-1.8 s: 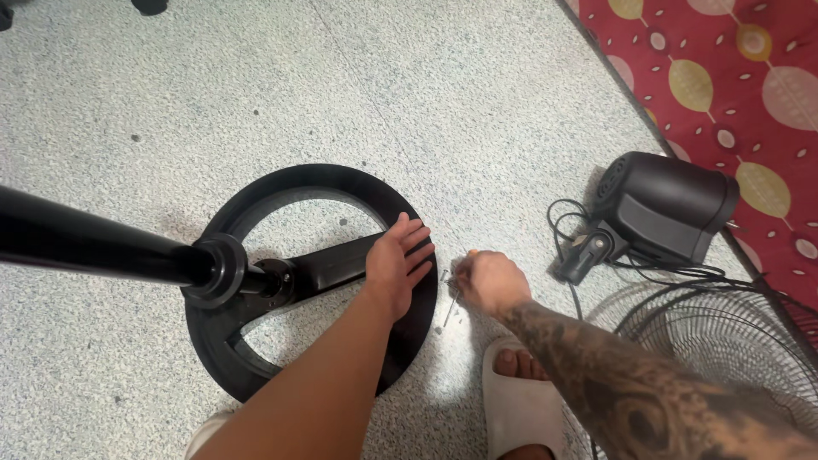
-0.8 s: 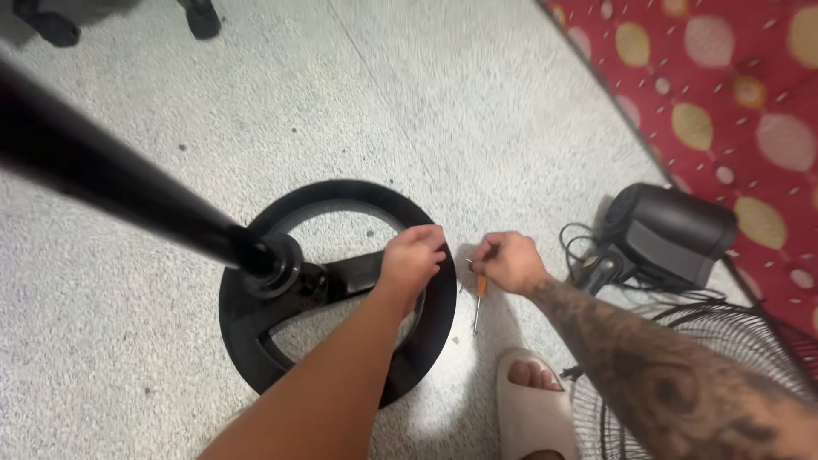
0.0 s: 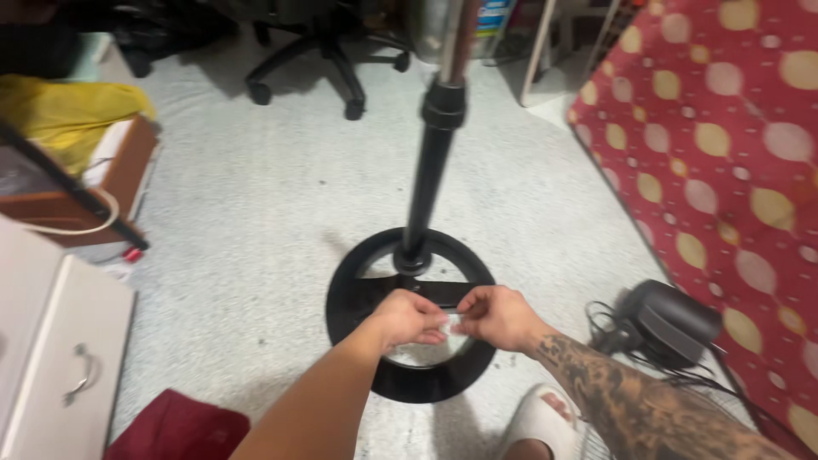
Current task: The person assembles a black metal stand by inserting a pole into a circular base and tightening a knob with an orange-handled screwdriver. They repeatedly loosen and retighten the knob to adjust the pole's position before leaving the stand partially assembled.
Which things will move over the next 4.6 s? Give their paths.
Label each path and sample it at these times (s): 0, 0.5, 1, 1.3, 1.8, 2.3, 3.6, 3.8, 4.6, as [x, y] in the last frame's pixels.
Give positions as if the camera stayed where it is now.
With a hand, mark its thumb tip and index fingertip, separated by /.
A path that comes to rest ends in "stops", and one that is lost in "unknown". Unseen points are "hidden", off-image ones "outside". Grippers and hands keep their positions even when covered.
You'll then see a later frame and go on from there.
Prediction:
left hand: [443, 316]/[442, 321] [382, 289]/[379, 288] [379, 288]/[388, 283] [382, 290]/[386, 282] [382, 290]/[389, 283] [383, 290]/[390, 283] [385, 288]/[389, 282] stops
right hand: [459, 330]/[467, 316] [443, 260]/[436, 275] [454, 261]/[444, 281] [449, 253]/[435, 273] [448, 252]/[433, 273] [452, 254]/[429, 272] stops

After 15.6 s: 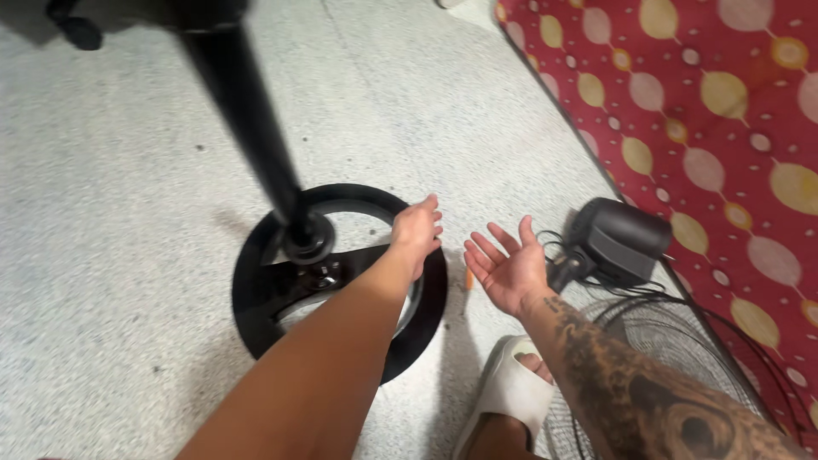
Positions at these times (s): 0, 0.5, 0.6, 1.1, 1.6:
left hand: [434, 197]/[433, 204] [470, 202]/[468, 208] [467, 213]/[467, 220] [446, 240]/[449, 248] [444, 247]/[446, 255]
right hand: [531, 217]/[489, 226] [556, 226]/[524, 236] [516, 246]/[507, 253] [474, 298]/[474, 292] [470, 292]/[476, 289]

